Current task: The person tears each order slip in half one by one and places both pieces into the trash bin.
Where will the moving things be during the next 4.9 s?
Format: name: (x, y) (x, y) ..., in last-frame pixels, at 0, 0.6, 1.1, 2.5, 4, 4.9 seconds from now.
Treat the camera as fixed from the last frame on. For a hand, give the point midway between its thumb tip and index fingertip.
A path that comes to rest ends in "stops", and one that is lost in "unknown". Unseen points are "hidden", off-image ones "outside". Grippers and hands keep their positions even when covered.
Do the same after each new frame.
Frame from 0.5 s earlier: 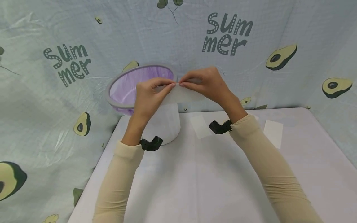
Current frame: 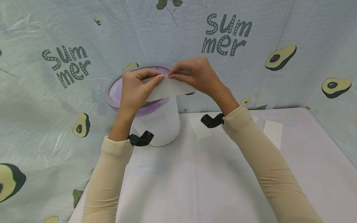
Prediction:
white paper order slip: (170, 87) (166, 86) (166, 89) (158, 82) (166, 78) (167, 73)
left hand: (162, 76) (160, 74) (159, 76) (145, 70) (136, 61) (124, 61)
right hand: (168, 77) (163, 75) (163, 77) (163, 73) (155, 70) (153, 67)

